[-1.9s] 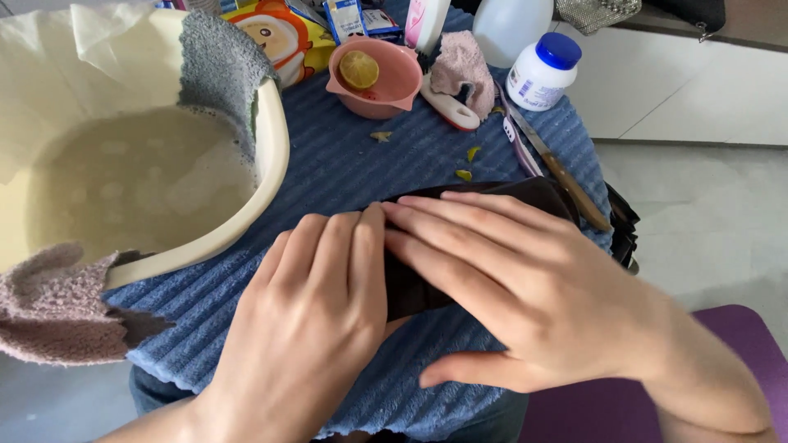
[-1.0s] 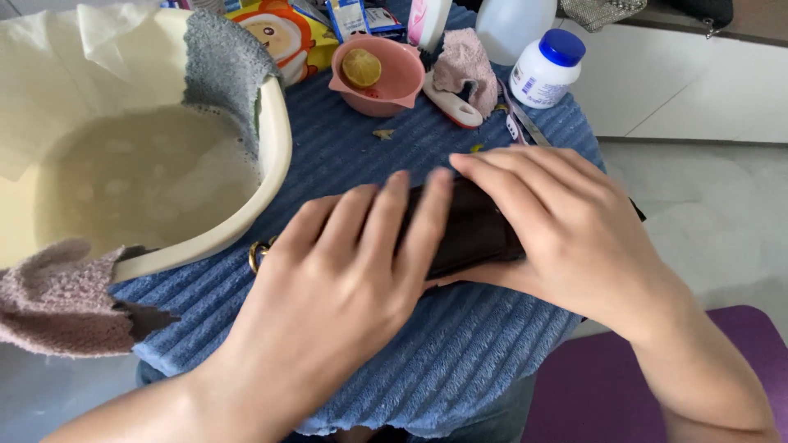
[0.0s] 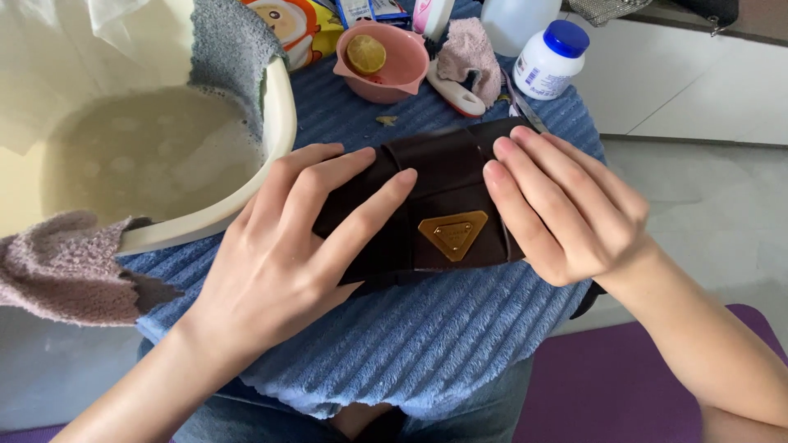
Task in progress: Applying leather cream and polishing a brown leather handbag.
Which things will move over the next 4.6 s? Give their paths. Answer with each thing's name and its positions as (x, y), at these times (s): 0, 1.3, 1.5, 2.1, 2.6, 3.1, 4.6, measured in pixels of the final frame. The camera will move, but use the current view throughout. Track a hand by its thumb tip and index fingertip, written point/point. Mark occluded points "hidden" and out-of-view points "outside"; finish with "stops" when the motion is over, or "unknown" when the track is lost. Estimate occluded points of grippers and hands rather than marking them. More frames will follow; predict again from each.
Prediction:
brown leather handbag: (431, 207) (460, 217) (443, 178) (449, 186) (426, 190) (446, 198) (438, 179)
left hand: (353, 264)/(408, 175) (410, 194)/(408, 169) (353, 39)/(377, 119) (312, 14)/(429, 28) (283, 6)/outside (304, 26)/(432, 30) outside
right hand: (498, 159)/(490, 164) (622, 103)/(644, 65) (494, 118)/(526, 2) (432, 260)/(366, 187) (390, 278)/(315, 120) (471, 193)/(441, 107) (505, 271)/(448, 181)

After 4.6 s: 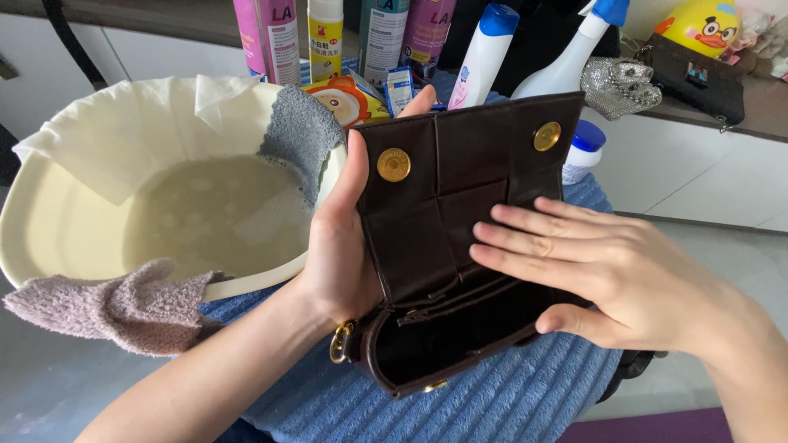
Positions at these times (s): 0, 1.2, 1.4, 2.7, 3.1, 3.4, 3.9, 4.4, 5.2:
brown leather handbag: (474, 258) (498, 271) (516, 275) (500, 272) (491, 273) (479, 279) (473, 275) (472, 281) (467, 289)
left hand: (361, 130)/(434, 93) (448, 184)/(436, 172) (498, 204)/(483, 54) (465, 413)/(500, 291) (457, 341)/(472, 298) (456, 334)/(467, 304) (410, 288)/(421, 268) (400, 297)/(418, 277) (399, 295)/(424, 277)
right hand: (530, 340)/(478, 256) (606, 185)/(586, 181) (629, 193)/(606, 186) (608, 194)/(605, 161) (554, 370)/(538, 234) (493, 322)/(482, 313) (444, 430)/(419, 370) (412, 424)/(395, 334) (531, 420)/(485, 387)

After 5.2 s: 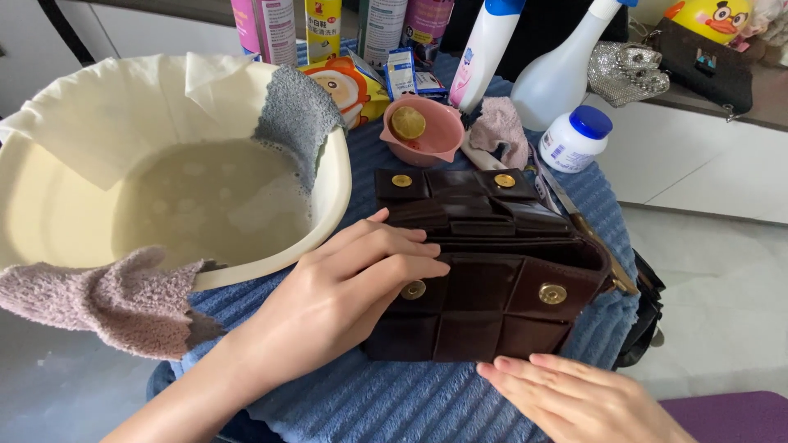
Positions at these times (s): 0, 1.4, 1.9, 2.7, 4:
left hand: (408, 286)/(433, 268) (436, 285)/(454, 247) (496, 363)/(531, 279) (366, 372)/(423, 322) (369, 354)/(390, 306)
right hand: (535, 411)/(489, 378) (542, 305)/(599, 216) (549, 276)/(581, 210) (548, 273)/(571, 210) (554, 271)/(576, 208)

